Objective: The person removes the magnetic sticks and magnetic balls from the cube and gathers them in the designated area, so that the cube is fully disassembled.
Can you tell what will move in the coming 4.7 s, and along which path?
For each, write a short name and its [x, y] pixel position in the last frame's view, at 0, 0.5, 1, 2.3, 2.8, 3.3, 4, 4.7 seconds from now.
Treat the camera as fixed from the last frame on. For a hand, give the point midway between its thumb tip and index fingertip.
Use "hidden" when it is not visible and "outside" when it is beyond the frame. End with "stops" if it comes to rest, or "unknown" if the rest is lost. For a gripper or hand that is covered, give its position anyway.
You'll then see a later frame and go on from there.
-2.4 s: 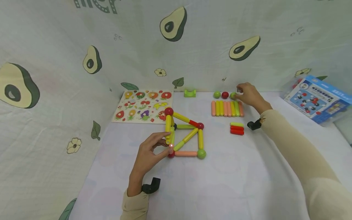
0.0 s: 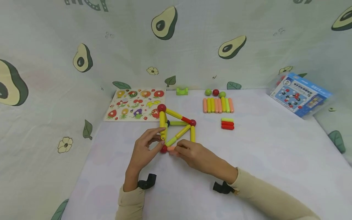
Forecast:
long pink magnetic stick: [172, 149] [203, 129] [230, 108] [236, 105] stops
right hand: [176, 156] [208, 132] [238, 110] [240, 109] [242, 110] [209, 122] [166, 137] [165, 138]

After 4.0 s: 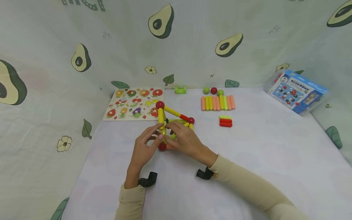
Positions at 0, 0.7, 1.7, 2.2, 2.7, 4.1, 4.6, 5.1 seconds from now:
long yellow magnetic stick: [163, 130] [163, 129] [197, 122] [227, 103] [242, 98] [236, 102] stops
left hand: [163, 132] [162, 130] [162, 129] [159, 128] [147, 104] [158, 102] stops
right hand: [164, 134] [163, 136] [203, 122] [234, 104] [248, 100] [208, 115] [161, 126] [165, 126]

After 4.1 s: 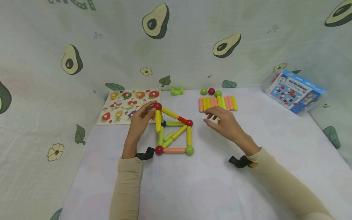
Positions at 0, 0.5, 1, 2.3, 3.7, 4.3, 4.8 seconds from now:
long yellow magnetic stick: [158, 121] [158, 121] [161, 123] [244, 99] [239, 104] stops
right hand: [206, 118] [159, 131] [162, 131] [249, 101] [206, 118] [170, 133] [168, 139]

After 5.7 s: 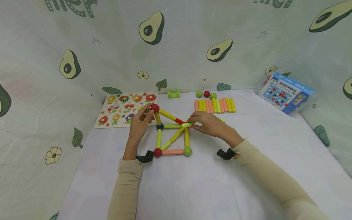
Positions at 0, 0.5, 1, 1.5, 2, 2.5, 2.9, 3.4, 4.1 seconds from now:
short lime green magnetic stick: [187, 125] [209, 116] [218, 116] stops
short red magnetic stick: [179, 122] [179, 122] [179, 122] [179, 122] [179, 121] [179, 118] [181, 116] [182, 119] [198, 116]
right hand: [190, 127] [212, 118] [224, 117] [217, 115] [180, 121] [178, 121] [180, 119] [182, 122] [199, 119]

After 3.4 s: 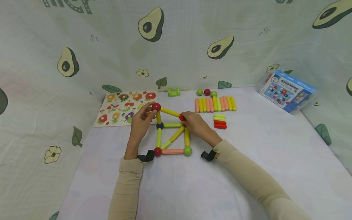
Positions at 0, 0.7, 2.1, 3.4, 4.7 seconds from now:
short red magnetic stick: [182, 117] [199, 115] [220, 130] stops
long yellow magnetic stick: [170, 112] [169, 113] [169, 113] [169, 113] [203, 109]
right hand: [182, 120] [200, 117] [224, 132] [175, 117] [210, 112]

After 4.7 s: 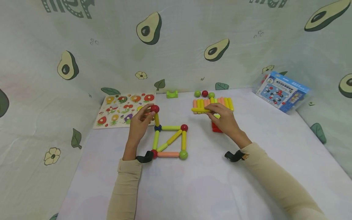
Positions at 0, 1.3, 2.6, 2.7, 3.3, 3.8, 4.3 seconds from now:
long yellow magnetic stick: [201, 110] [237, 103] [232, 105] stops
red magnetic ball: [155, 109] [155, 109] [155, 110] [155, 110] [156, 108] [176, 102] [198, 99]
left hand: [153, 108] [153, 109] [155, 115] stops
right hand: [207, 112] [242, 105] [167, 112] [162, 111] [154, 108] [175, 102] [198, 99]

